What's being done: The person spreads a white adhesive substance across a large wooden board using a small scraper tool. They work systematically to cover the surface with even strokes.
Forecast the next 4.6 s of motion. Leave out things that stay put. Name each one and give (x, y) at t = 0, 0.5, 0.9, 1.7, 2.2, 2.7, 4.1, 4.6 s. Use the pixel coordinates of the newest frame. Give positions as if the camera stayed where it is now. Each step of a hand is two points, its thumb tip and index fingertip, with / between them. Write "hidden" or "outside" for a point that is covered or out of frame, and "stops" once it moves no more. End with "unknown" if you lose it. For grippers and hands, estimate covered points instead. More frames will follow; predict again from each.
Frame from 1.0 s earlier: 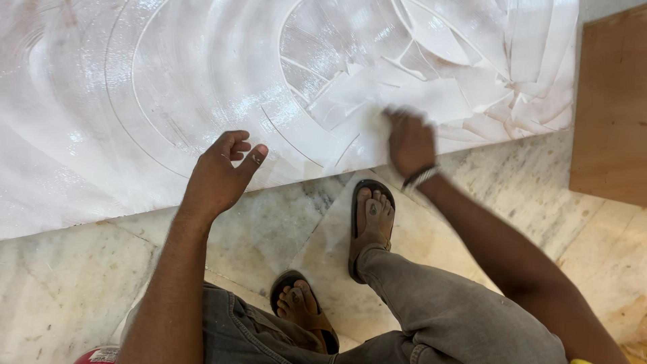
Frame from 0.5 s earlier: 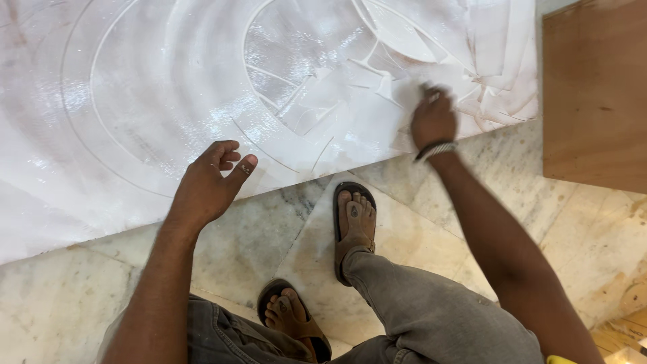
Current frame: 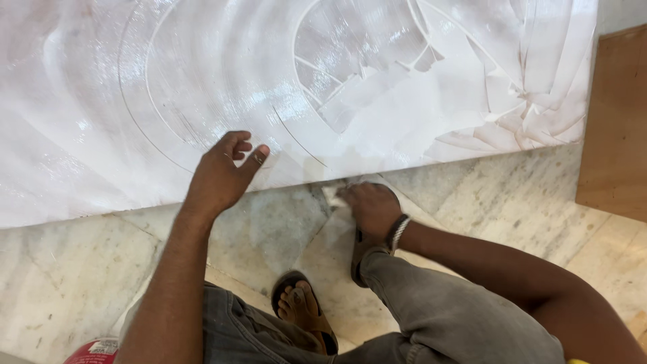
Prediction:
small whitish scraper: (336, 195) (401, 141) (492, 31) (403, 100) (523, 47) (311, 203) (343, 150) (434, 96)
left hand: (267, 148)/(245, 137) (270, 155)/(247, 142) (215, 181)/(194, 168) (305, 144)/(281, 131) (259, 155)/(234, 145) (254, 149)/(230, 140) (270, 142)/(248, 133) (290, 132)/(272, 124)
right hand: (359, 203)/(347, 181) (419, 144)/(416, 128) (472, 50)/(490, 45) (412, 123)/(404, 103) (503, 65)/(524, 59) (331, 187)/(315, 175) (371, 157)/(358, 135) (434, 126)/(441, 100)

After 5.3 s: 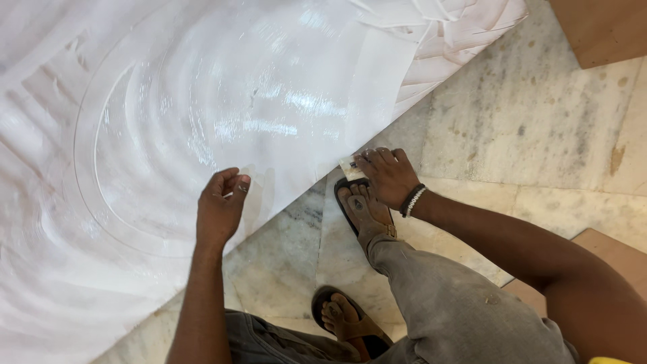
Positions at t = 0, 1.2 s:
small whitish scraper: (353, 168) (455, 13)
left hand: (247, 178)/(237, 172) (269, 164)/(268, 159)
right hand: (374, 160)/(361, 142) (453, 41)/(462, 31)

